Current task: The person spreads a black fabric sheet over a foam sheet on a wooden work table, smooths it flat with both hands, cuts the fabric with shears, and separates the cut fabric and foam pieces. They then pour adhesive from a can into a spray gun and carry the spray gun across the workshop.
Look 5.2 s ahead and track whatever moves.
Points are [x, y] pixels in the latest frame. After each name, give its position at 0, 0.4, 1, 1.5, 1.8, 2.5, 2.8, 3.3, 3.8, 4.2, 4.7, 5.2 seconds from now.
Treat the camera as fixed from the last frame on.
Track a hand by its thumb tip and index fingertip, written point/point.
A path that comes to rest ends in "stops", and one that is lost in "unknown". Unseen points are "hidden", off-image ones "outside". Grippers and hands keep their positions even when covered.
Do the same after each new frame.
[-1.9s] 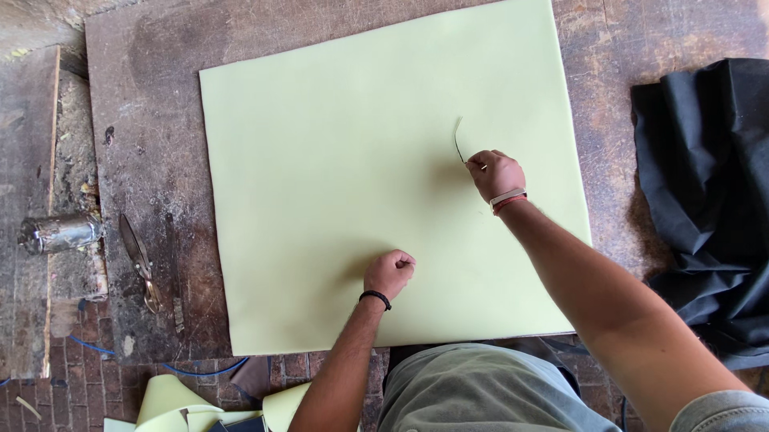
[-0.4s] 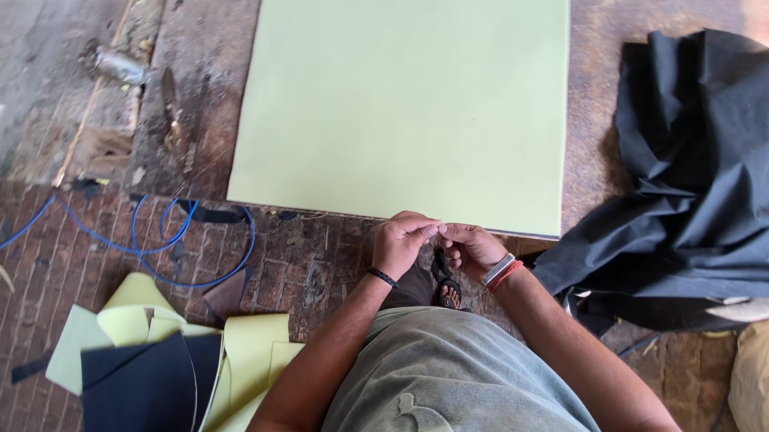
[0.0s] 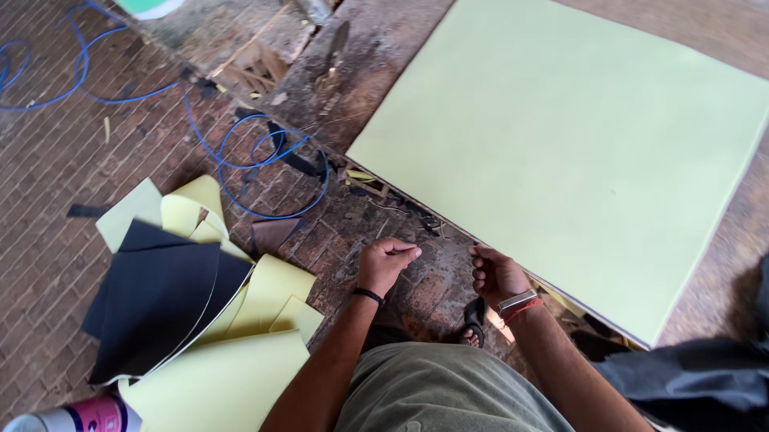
metal spray gun with cup: [315, 10] [315, 10] [315, 10] [316, 9] outside outside outside outside [390, 43] [479, 18] outside outside
blue air hose: [246, 164] [246, 164] [246, 164] [246, 164] [246, 164] [246, 164] [246, 164] [246, 164] [246, 164] [369, 251] [363, 245] [372, 226]
thin foam scrap strip: [433, 237] [346, 194] hidden hidden hidden hidden hidden hidden hidden hidden hidden hidden
left hand: [417, 250]/[414, 248] [312, 224]/[307, 236] [275, 186]/[270, 201] [247, 142]/[242, 152] [259, 129]/[261, 133] [260, 124]/[263, 126] [256, 117]/[259, 117] [277, 93]/[275, 106] [355, 159]/[366, 149] [343, 206]/[334, 209] [342, 197]/[337, 203] [355, 172]/[347, 182]
right hand: [480, 247]/[472, 251] [385, 207]/[381, 214] [346, 141]/[342, 146] [333, 46]/[354, 24] [316, 34]/[343, 11] [326, 6]/[342, 15] outside [256, 15]/outside [381, 109]/[413, 108] [470, 95]/[476, 91] [475, 43]/[485, 46] [536, 15]/[547, 16]

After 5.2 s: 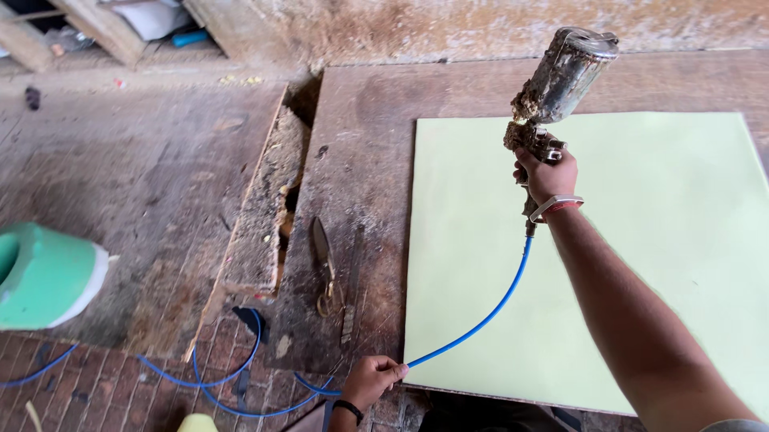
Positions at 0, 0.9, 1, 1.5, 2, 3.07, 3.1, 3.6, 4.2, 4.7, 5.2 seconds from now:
metal spray gun with cup: [543, 108] outside outside outside outside [551, 287] [557, 276] [549, 243] [438, 271] [389, 274] [389, 298]
round metal spray gun lid: [588, 42] outside outside outside outside [579, 225] [589, 214] [573, 182] [430, 225] [392, 216] [407, 247]
blue air hose: [408, 365] [534, 355] [541, 353] [541, 375] outside outside [428, 431] [439, 426] [236, 392] stops
left hand: [407, 366]/[401, 379] [608, 357]/[589, 371] [623, 357]/[604, 370] [636, 395]/[617, 396] outside outside outside outside [417, 340]/[399, 314] [375, 361]/[375, 339] [354, 371]/[363, 351]
right hand: [520, 150]/[527, 143] outside outside outside outside [547, 352]/[551, 314] [549, 342]/[554, 305] [542, 298]/[547, 274] [448, 326]/[454, 287] [395, 369]/[404, 328] outside

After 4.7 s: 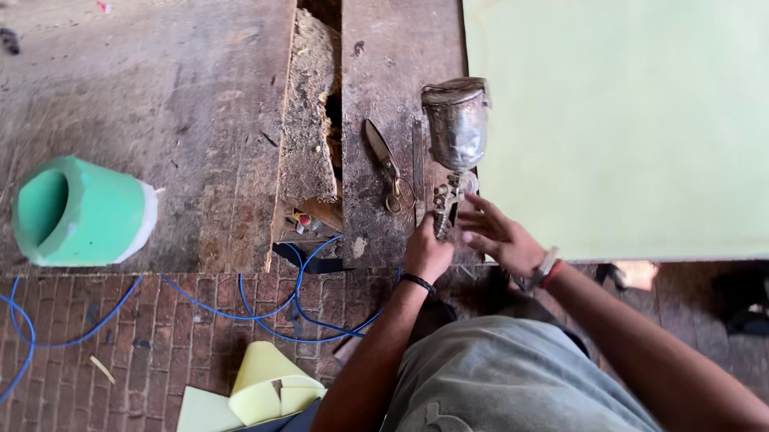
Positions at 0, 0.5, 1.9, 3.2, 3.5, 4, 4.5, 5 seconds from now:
metal spray gun with cup: [454, 156] [455, 182] [412, 187] [234, 396] outside [147, 428] [102, 420] [82, 385]
round metal spray gun lid: [454, 91] [471, 124] [392, 136] [166, 397] outside outside outside [14, 386]
black smartphone: hidden hidden [519, 142] [350, 317] [440, 273] hidden hidden hidden
left hand: [450, 241]/[446, 222] [430, 255]/[434, 237] [428, 263]/[424, 248] [304, 424]/[287, 419] outside outside [178, 431]/[162, 431] [153, 409]/[137, 407]
right hand: [476, 241]/[476, 207] [555, 375]/[557, 358] [550, 167]/[518, 140] [337, 290]/[333, 316] [440, 277]/[452, 265] [365, 275]/[395, 258] [315, 277]/[341, 261] [294, 296]/[312, 286]

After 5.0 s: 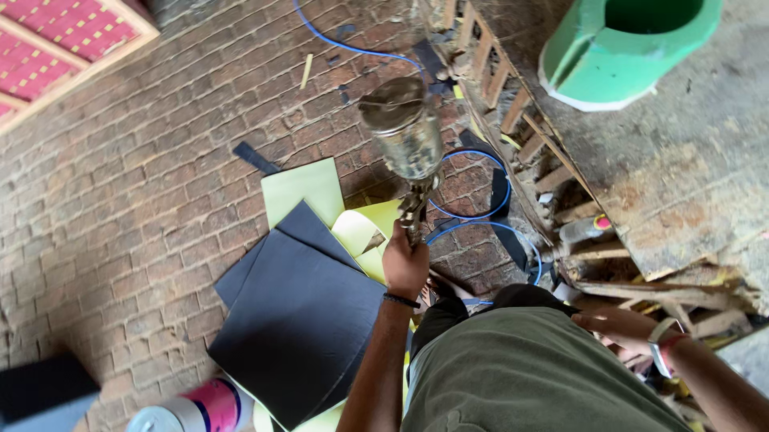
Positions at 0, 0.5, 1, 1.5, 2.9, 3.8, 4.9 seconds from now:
metal spray gun with cup: [411, 162] [633, 129] [576, 186] [589, 200] [514, 77] outside outside
round metal spray gun lid: [393, 103] [701, 82] [660, 130] [662, 163] [648, 160] hidden hidden
blue air hose: [475, 222] [475, 222] [475, 222] [475, 222] [475, 222] [372, 148] [170, 146]
left hand: [420, 244]/[412, 224] [570, 251]/[568, 205] [596, 200]/[657, 82] [622, 211]/[689, 129] [393, 207]/[401, 206] [238, 220]/[245, 213] [153, 281]/[156, 278]
right hand: [575, 316]/[577, 316] [546, 198]/[604, 170] [590, 238]/[593, 204] [599, 257]/[603, 219] [513, 135]/[514, 112] [232, 29]/[223, 11] outside

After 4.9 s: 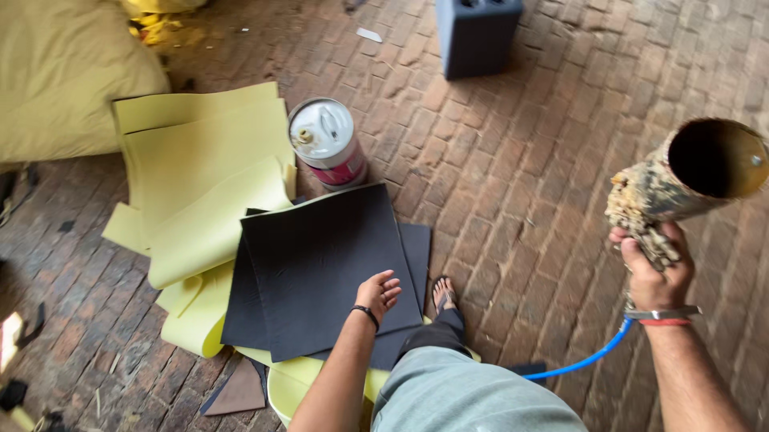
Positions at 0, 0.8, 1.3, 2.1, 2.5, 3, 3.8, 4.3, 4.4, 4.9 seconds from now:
metal spray gun with cup: [667, 194] outside outside [363, 17] [389, 18] [414, 17] [427, 47] [411, 83] [413, 88] [438, 93]
blue air hose: [583, 362] [491, 82] [427, 69] [414, 73] [427, 74] [433, 70] [435, 67] [438, 90] [439, 95] [466, 109]
white and pink adhesive can: [328, 144] [328, 144] [328, 144] [334, 151] [353, 126] [371, 100] [355, 95] [361, 94] [361, 95] [379, 92]
left hand: [388, 271]/[393, 272] [364, 181]/[372, 183] [329, 127]/[337, 128] [335, 160]/[338, 148] [342, 131]/[353, 125] [353, 94]/[366, 97] [343, 81]/[350, 88] [353, 75]/[349, 90] [354, 77]/[351, 91] [383, 78]/[383, 91]
right hand: [632, 239]/[641, 221] outside [384, 14]/[379, 3] [378, 34]/[370, 29] [402, 34]/[395, 29] [423, 34]/[417, 29] [439, 53]/[435, 48] [433, 84]/[423, 78] [437, 86]/[428, 81] [462, 91]/[452, 85]

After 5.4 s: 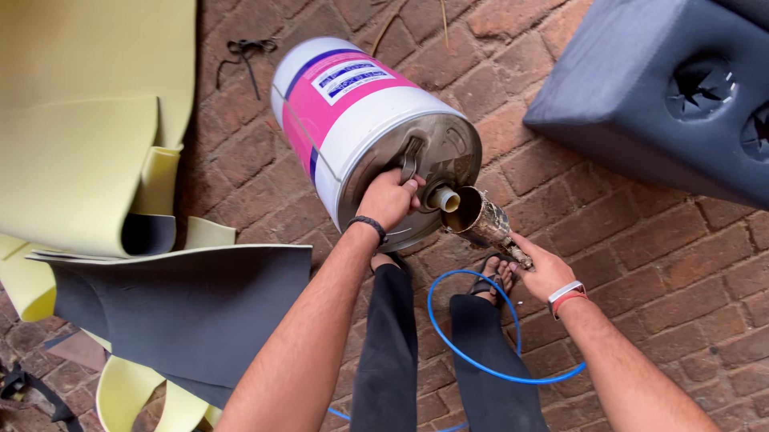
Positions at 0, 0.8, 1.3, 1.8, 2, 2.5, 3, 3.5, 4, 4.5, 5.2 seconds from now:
metal spray gun with cup: [485, 223] [507, 249] [504, 253] [499, 255] [497, 258] [485, 245] [455, 210] [502, 229] [506, 252] [503, 252] [466, 241]
blue air hose: [469, 360] [483, 357] [480, 361] [477, 361] [478, 361] [476, 366] [446, 366] [460, 365] [475, 364] [473, 359] [462, 369]
white and pink adhesive can: [370, 138] [396, 171] [393, 175] [391, 177] [391, 180] [381, 169] [352, 146] [376, 160] [388, 178] [386, 180] [357, 167]
left hand: [419, 180]/[426, 185] [480, 268]/[481, 267] [481, 273]/[476, 277] [469, 278]/[468, 270] [466, 275]/[467, 245] [413, 216]/[420, 219] [349, 148]/[358, 154] [429, 213]/[437, 211] [481, 271]/[482, 265] [478, 274]/[475, 275] [367, 201]/[373, 204]
right hand: [507, 263]/[509, 227] [541, 288]/[526, 249] [536, 290]/[522, 250] [532, 295]/[518, 254] [532, 297]/[517, 257] [519, 278]/[508, 243] [473, 246]/[479, 214] [521, 266]/[525, 236] [531, 285]/[524, 252] [535, 290]/[522, 252] [508, 272]/[495, 237]

